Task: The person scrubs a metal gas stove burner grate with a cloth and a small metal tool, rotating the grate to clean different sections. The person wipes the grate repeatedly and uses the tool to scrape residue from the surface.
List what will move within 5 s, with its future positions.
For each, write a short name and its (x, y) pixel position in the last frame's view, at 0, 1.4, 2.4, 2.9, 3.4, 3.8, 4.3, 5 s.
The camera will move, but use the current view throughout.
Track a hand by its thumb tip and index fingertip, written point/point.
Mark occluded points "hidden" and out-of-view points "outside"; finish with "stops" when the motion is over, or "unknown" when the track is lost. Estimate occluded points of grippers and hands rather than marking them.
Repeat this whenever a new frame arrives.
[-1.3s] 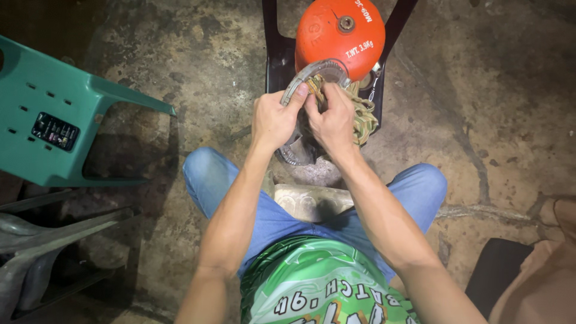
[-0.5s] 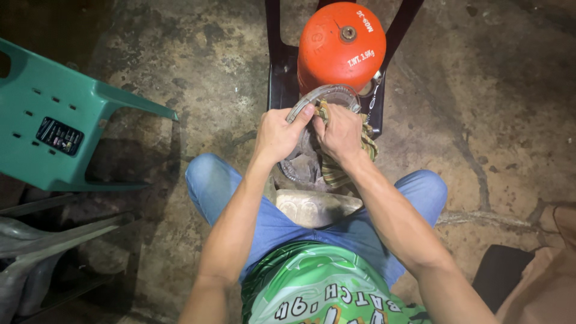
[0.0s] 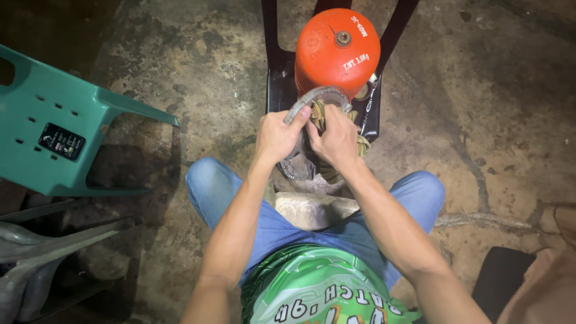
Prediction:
round metal burner grate: (311, 133) (321, 142) (312, 128) (318, 92) (334, 108) (319, 91) (329, 87) (329, 85)
green and yellow striped cloth: (356, 146) (347, 167) (407, 119) (341, 153) (389, 110) (408, 110) (331, 113) (325, 115)
left hand: (307, 109)/(298, 129) (322, 117)/(311, 133) (277, 102)/(274, 126) (259, 102)/(281, 98) (291, 96)/(300, 93) (283, 80)/(287, 87) (294, 87)/(297, 98) (293, 85)/(296, 97)
right hand: (310, 123)/(321, 116) (325, 121)/(329, 124) (463, 107)/(444, 91) (374, 104)/(360, 97) (393, 90)/(383, 86) (433, 91)/(423, 86) (322, 121)/(330, 103) (322, 130)/(314, 109)

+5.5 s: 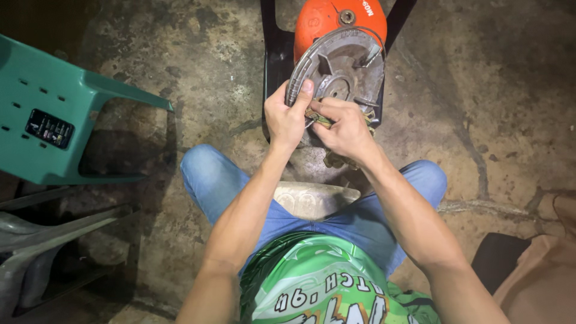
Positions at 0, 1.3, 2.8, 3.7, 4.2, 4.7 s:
round metal burner grate: (337, 83) (341, 82) (332, 82) (334, 108) (326, 120) (315, 111)
green and yellow striped cloth: (326, 122) (334, 139) (336, 128) (391, 144) (362, 112) (354, 95)
left hand: (309, 82)/(308, 96) (316, 80)/(313, 92) (296, 77)/(301, 88) (291, 108)/(298, 103) (289, 116)/(294, 112) (280, 112)/(286, 108)
right hand: (318, 125)/(311, 106) (321, 126)/(318, 109) (319, 125)/(317, 110) (425, 110)/(417, 98) (376, 76)/(376, 72) (370, 145)/(371, 144)

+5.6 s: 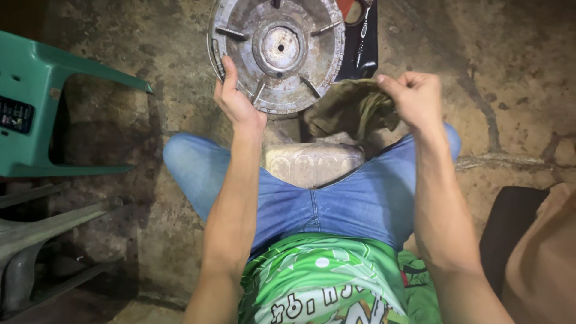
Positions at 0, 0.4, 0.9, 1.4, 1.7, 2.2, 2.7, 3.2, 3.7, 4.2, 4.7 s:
round metal burner grate: (279, 47) (283, 41) (286, 40) (281, 35) (283, 37) (293, 43) (287, 42) (287, 44) (289, 46) (287, 41) (278, 42)
green and yellow striped cloth: (353, 106) (326, 107) (314, 119) (334, 109) (328, 106) (330, 100) (312, 116) (314, 121) (316, 120) (320, 121) (325, 112)
left hand: (224, 60)/(230, 48) (226, 57)/(234, 48) (231, 64)/(239, 52) (226, 59)/(233, 49) (229, 60)/(234, 48) (240, 59)/(250, 50) (233, 66)/(241, 56) (232, 66)/(240, 54) (233, 69)/(242, 59) (229, 62)/(239, 47) (224, 63)/(232, 51)
right hand: (379, 76)/(389, 94) (363, 79)/(351, 74) (352, 77)/(350, 76) (364, 73)/(360, 59) (362, 80)/(362, 59) (340, 72)/(355, 62) (345, 70)/(337, 77) (347, 68)/(341, 80) (348, 71)/(342, 84) (368, 60)/(354, 73) (349, 69)/(340, 71)

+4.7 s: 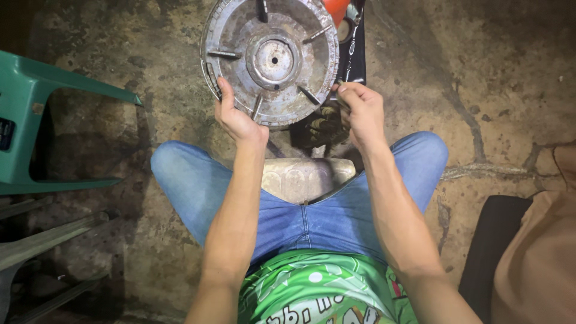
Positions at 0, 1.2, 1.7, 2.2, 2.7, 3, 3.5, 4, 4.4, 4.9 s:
round metal burner grate: (273, 59) (274, 57) (282, 60) (280, 60) (280, 60) (285, 62) (274, 59) (272, 55) (276, 58) (296, 63)
green and yellow striped cloth: (320, 128) (317, 132) (313, 137) (306, 136) (313, 133) (314, 136) (318, 129) (317, 129) (311, 132) (316, 135)
left hand: (218, 81)/(226, 68) (217, 80)/(227, 68) (229, 85)/(237, 75) (225, 85)/(233, 73) (226, 86)/(234, 74) (231, 88)/(238, 75) (220, 86)/(230, 70) (218, 86)/(227, 71) (223, 90)/(230, 75) (253, 103)/(252, 87)
right hand: (343, 87)/(334, 87) (334, 89)/(338, 85) (340, 85)/(330, 95) (341, 84)/(331, 89) (344, 85)/(335, 94) (351, 79)/(335, 82) (353, 81)/(353, 81) (344, 89)/(342, 87) (342, 84)/(332, 77) (360, 69)/(348, 68)

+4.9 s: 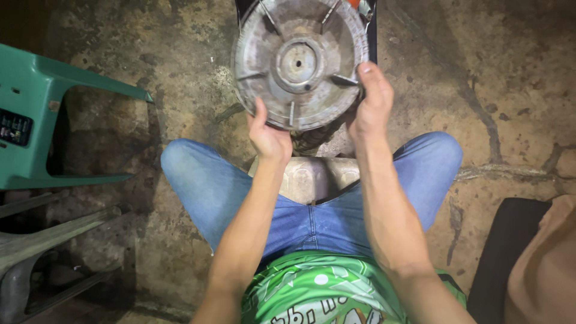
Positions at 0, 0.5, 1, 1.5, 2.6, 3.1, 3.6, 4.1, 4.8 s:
round metal burner grate: (300, 62) (330, 100) (324, 111) (352, 94) (342, 95) (336, 97) (327, 92) (319, 92) (316, 92)
green and yellow striped cloth: (320, 135) (335, 125) (391, 89) (403, 92) (379, 101) (373, 95) (360, 81) (350, 78) (329, 118)
left hand: (256, 102)/(256, 86) (309, 90)/(282, 40) (326, 88)/(322, 72) (333, 89)/(331, 47) (319, 93)/(320, 54) (318, 98)/(315, 52) (317, 97)/(312, 55) (311, 94)/(302, 50) (304, 101)/(299, 61)
right hand: (365, 68)/(353, 67) (343, 89)/(340, 87) (412, 33)/(416, 42) (343, 76)/(348, 71) (315, 87)/(318, 81) (313, 87)/(317, 82) (318, 79)/(323, 78) (313, 86)/(315, 80) (343, 66)/(342, 69)

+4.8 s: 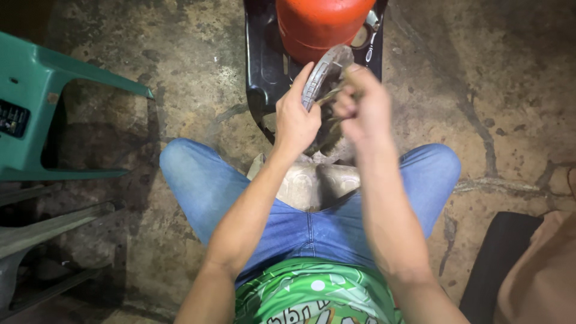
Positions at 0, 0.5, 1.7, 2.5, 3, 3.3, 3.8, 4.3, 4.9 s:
round metal burner grate: (324, 95) (315, 109) (323, 99) (237, 77) (195, 79) (208, 63) (281, 62) (292, 54) (288, 51)
green and yellow striped cloth: (335, 121) (339, 118) (316, 98) (323, 70) (258, 54) (291, 90) stops
black and white toothbrush: (370, 51) (370, 51) (370, 51) (370, 51) (370, 51) (370, 51) (379, 54) (341, 106) (320, 118)
left hand: (312, 103)/(309, 63) (323, 102)/(322, 89) (280, 73)/(300, 82) (195, 62)/(207, 88) (141, 76)/(162, 77) (134, 79)/(164, 61) (210, 83)/(234, 72) (211, 68)/(238, 56) (206, 64)/(233, 51)
right hand: (352, 70)/(352, 74) (355, 10)/(348, 13) (321, 118)/(325, 77) (333, 46)/(349, 20) (277, 73)/(268, 60) (325, 79)/(324, 77) (373, 76)/(384, 69) (348, 108)/(349, 122) (329, 116)/(319, 147)

